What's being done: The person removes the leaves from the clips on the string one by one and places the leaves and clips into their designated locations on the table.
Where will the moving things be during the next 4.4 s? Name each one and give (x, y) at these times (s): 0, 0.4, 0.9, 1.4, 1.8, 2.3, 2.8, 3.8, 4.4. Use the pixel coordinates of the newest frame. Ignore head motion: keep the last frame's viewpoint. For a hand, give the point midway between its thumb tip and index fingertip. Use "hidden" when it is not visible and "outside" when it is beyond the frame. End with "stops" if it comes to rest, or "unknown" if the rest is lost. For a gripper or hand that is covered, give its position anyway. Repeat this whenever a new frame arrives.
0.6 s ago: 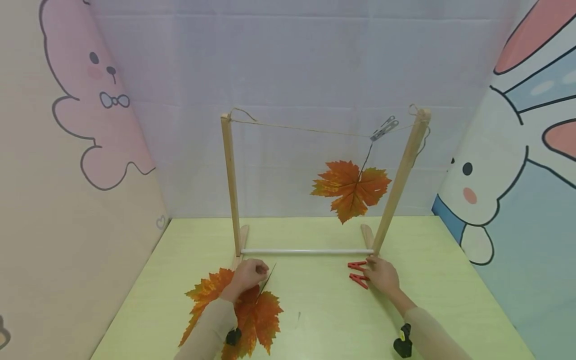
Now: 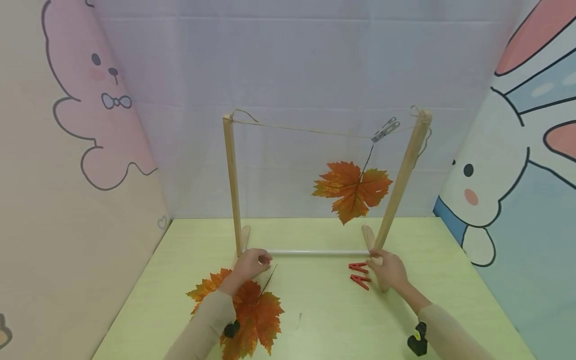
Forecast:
left hand: (269, 263) (274, 255) (280, 240) (283, 235) (284, 225) (294, 216) (309, 204) (329, 174) (342, 165)
right hand: (368, 256) (370, 245) (375, 227) (381, 212) (383, 202) (389, 187) (391, 176) (393, 151) (390, 139)

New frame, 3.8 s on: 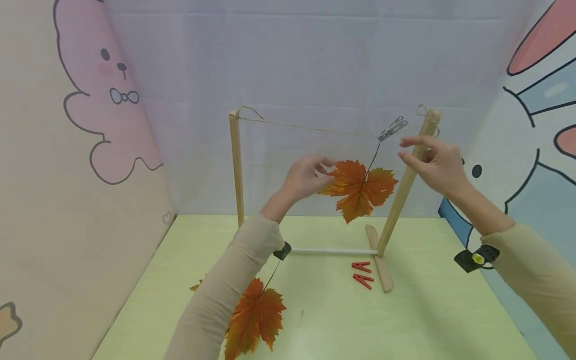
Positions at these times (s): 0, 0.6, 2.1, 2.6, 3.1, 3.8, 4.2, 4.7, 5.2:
orange maple leaf: (358, 188) (358, 188) (368, 194) (364, 202) (360, 202) (360, 202) (355, 202) (338, 205) (318, 210)
gray clothespin: (392, 129) (392, 129) (392, 129) (392, 129) (394, 130) (396, 128) (400, 122) (404, 119) (398, 129)
left hand: (334, 173) (347, 164) (378, 161) (377, 164) (374, 165) (374, 167) (368, 169) (350, 172) (329, 177)
right hand: (400, 151) (397, 139) (405, 121) (400, 117) (397, 124) (403, 123) (410, 115) (411, 114) (404, 124)

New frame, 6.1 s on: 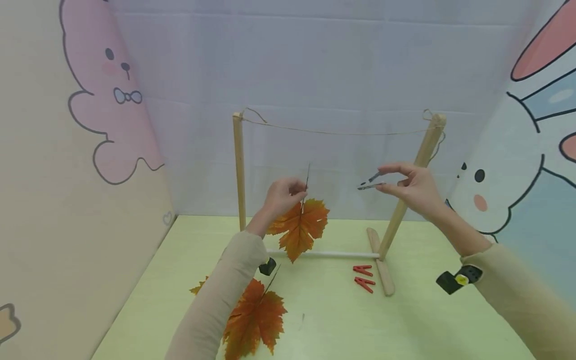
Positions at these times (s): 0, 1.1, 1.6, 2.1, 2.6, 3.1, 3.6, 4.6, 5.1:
orange maple leaf: (299, 226) (293, 250) (292, 261) (290, 270) (290, 279) (291, 292) (294, 301) (295, 311) (295, 312)
gray clothespin: (371, 182) (360, 225) (363, 238) (361, 253) (359, 266) (359, 274) (358, 282) (358, 295) (357, 296)
left hand: (306, 192) (300, 216) (299, 225) (299, 232) (299, 240) (298, 249) (298, 256) (296, 270) (294, 271)
right hand: (376, 178) (364, 223) (366, 237) (364, 252) (363, 262) (363, 270) (361, 278) (362, 292) (362, 294)

